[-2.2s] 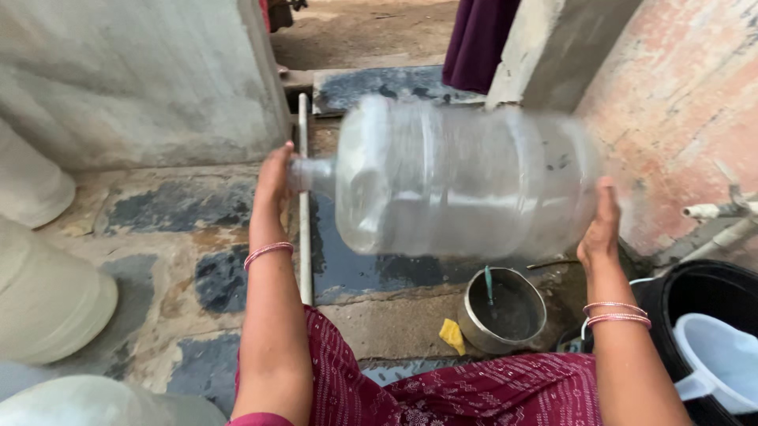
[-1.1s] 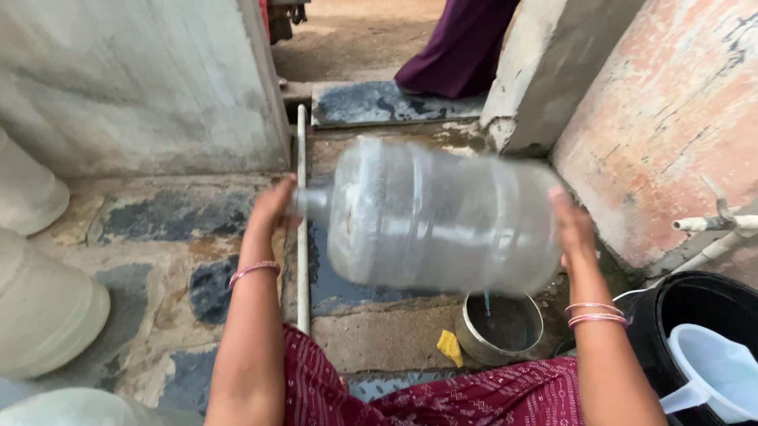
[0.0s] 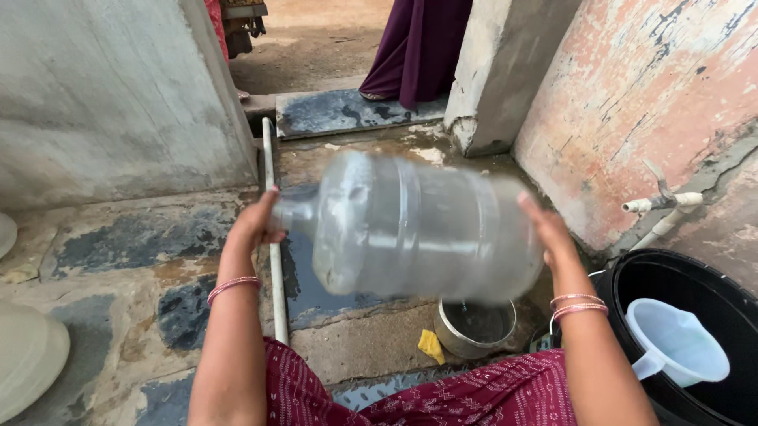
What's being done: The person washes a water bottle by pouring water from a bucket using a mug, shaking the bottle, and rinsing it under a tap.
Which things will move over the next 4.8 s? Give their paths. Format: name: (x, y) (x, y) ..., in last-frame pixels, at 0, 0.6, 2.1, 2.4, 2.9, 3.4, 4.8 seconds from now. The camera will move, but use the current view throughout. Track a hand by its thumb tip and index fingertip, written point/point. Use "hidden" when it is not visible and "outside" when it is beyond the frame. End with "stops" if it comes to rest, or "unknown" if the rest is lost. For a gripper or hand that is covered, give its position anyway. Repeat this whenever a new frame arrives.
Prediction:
large clear plastic water bottle: (423, 228) (486, 140) (445, 228) (445, 223) (465, 152) (430, 257) (472, 120)
left hand: (274, 189)/(278, 212) (265, 157)/(269, 159) (295, 194)/(302, 215) (291, 189)/(299, 205) (256, 170)/(264, 173) (296, 208)/(289, 226) (248, 158)/(247, 155)
right hand: (525, 201)/(527, 219) (632, 177)/(621, 155) (567, 198)/(551, 204) (551, 198)/(559, 218) (630, 191)/(610, 167) (525, 218)/(538, 239) (657, 183)/(617, 156)

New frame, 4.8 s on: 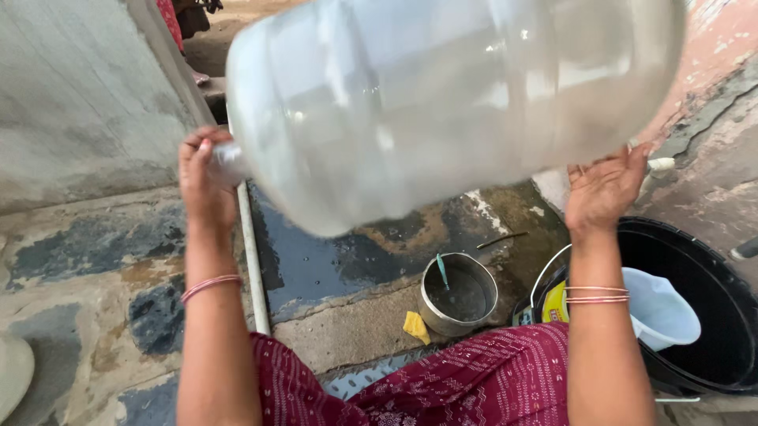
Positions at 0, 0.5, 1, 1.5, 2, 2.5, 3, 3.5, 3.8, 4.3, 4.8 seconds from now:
large clear plastic water bottle: (450, 95) (423, 192) (449, 96) (424, 146) (427, 143) (427, 149) (398, 179) (417, 148) (405, 234) (482, 141) (423, 240)
left hand: (213, 147)/(211, 144) (251, 171)/(260, 185) (210, 161)/(192, 142) (213, 157)/(231, 167) (223, 162)/(227, 159) (215, 163)/(222, 168) (260, 181)/(263, 189) (282, 175)/(277, 191) (274, 198)/(271, 219) (240, 161)/(240, 162) (279, 196)/(278, 214)
right hand: (638, 153)/(598, 127) (569, 164)/(554, 156) (630, 155)/(612, 124) (599, 167)/(572, 150) (569, 164)/(570, 150) (594, 175)/(576, 152) (550, 162)/(562, 158) (619, 184)/(619, 173) (510, 191)/(527, 222) (656, 176)/(637, 135) (516, 200)/(523, 216)

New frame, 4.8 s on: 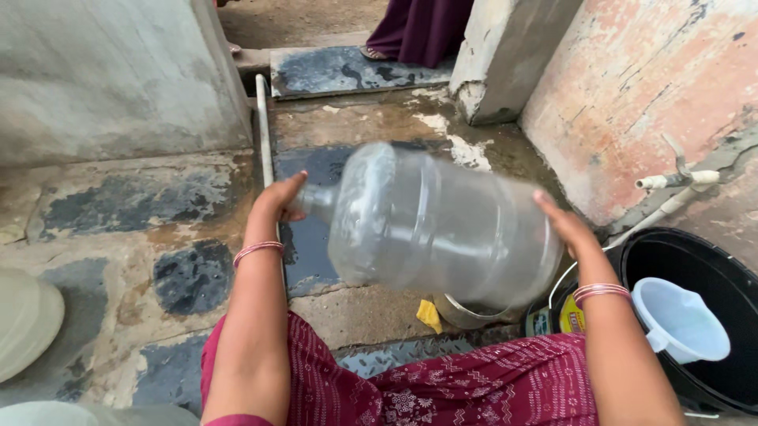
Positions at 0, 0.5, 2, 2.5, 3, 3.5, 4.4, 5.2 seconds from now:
large clear plastic water bottle: (441, 227) (510, 115) (428, 172) (468, 119) (448, 175) (431, 223) (514, 101) (433, 235)
left hand: (304, 170)/(299, 189) (264, 122)/(272, 120) (242, 150)/(249, 160) (248, 142)/(249, 128) (270, 158)/(275, 164) (283, 179)/(282, 199) (267, 139)/(274, 117) (288, 172)/(289, 192)
right hand: (539, 196)/(542, 214) (658, 168)/(608, 158) (580, 166)/(558, 150) (627, 163)/(600, 145) (601, 176)/(577, 160) (528, 196)/(525, 216) (693, 181)/(668, 142) (532, 197)/(545, 221)

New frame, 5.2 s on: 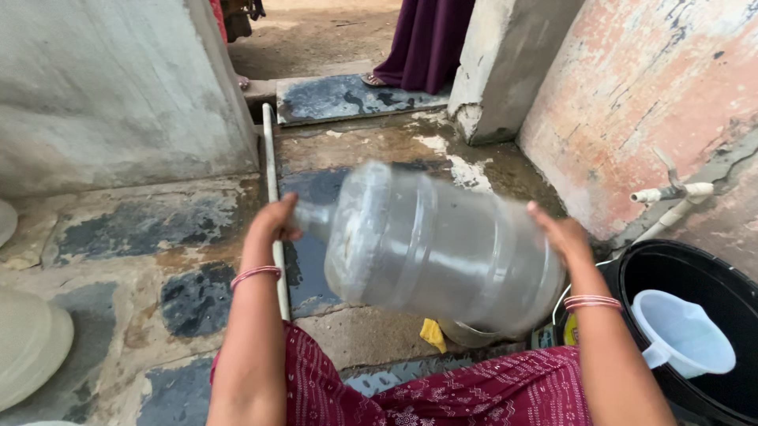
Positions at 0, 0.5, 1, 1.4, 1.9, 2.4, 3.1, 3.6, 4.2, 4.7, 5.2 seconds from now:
large clear plastic water bottle: (438, 248) (510, 139) (369, 226) (374, 262) (370, 274) (363, 109) (382, 268) (436, 128) (390, 237) (426, 162) (404, 206)
left hand: (295, 190)/(296, 209) (264, 145)/(276, 144) (245, 143)/(252, 133) (422, 230)/(413, 204) (381, 225)/(346, 190) (221, 161)/(206, 167) (310, 193)/(270, 205) (321, 181)/(273, 93) (313, 186)/(274, 194) (322, 181)/(288, 129) (302, 185)/(284, 176)
right hand: (536, 209)/(552, 233) (680, 203)/(636, 172) (483, 221)/(457, 248) (427, 250)/(448, 192) (377, 236)/(392, 205) (547, 6)/outside (503, 271)/(498, 302) (606, 183)/(586, 169) (530, 230)/(515, 248) (600, 183)/(577, 181) (561, 201)/(541, 213)

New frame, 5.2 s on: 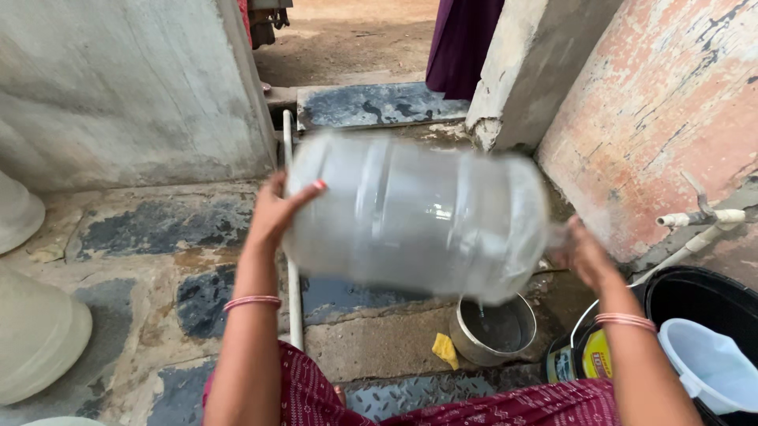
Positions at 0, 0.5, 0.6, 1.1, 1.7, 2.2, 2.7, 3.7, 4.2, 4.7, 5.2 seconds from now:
large clear plastic water bottle: (417, 215) (425, 181) (412, 217) (411, 239) (397, 236) (463, 146) (406, 280) (407, 279) (459, 160) (415, 281) (463, 153)
left hand: (317, 190)/(299, 180) (304, 182)/(286, 155) (305, 183)/(286, 177) (300, 200)/(296, 219) (309, 188)/(273, 210) (325, 229)/(283, 140) (330, 215)/(292, 231) (334, 218)/(300, 234) (323, 194)/(292, 142) (340, 220)/(309, 234) (315, 170)/(293, 144)
right hand: (577, 218)/(556, 229) (618, 210)/(590, 212) (592, 228)/(556, 244) (641, 190)/(575, 198) (559, 215)/(546, 225) (641, 198)/(619, 186) (538, 256)/(537, 289) (535, 256)/(528, 288) (669, 204)/(640, 186) (555, 245)/(544, 281) (713, 203)/(693, 176)

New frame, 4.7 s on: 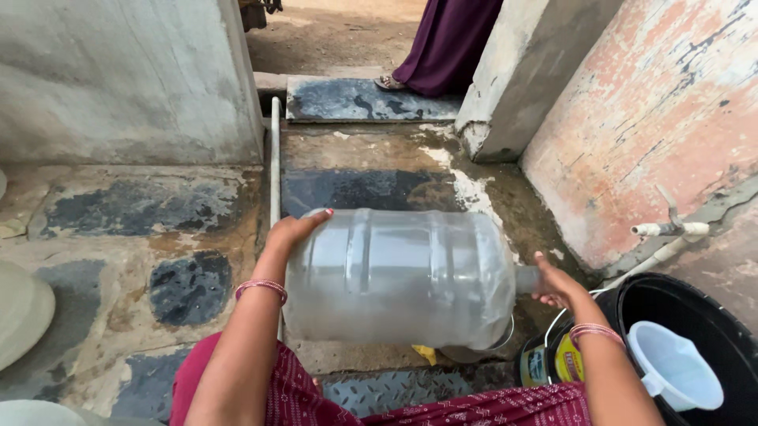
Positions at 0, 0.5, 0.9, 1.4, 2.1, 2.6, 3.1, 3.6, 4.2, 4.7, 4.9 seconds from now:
large clear plastic water bottle: (403, 278) (463, 152) (409, 264) (464, 139) (410, 273) (454, 167) (401, 275) (465, 159) (403, 237) (447, 168) (409, 245)
left hand: (331, 215)/(297, 227) (315, 160)/(291, 133) (333, 209)/(294, 224) (309, 193)/(278, 133) (340, 211)/(298, 217) (338, 210)/(304, 141) (333, 214)/(293, 226) (345, 210)/(312, 138) (320, 192)/(289, 191) (352, 179)/(317, 134) (336, 192)/(295, 185)
right hand: (539, 248)/(526, 282) (694, 213)/(676, 186) (556, 237)/(549, 253) (657, 198)/(637, 175) (545, 258)/(545, 272) (612, 211)/(593, 198) (531, 255)/(539, 275) (626, 210)/(610, 194) (552, 231)/(538, 250) (614, 218)/(590, 210) (554, 246)/(549, 263)

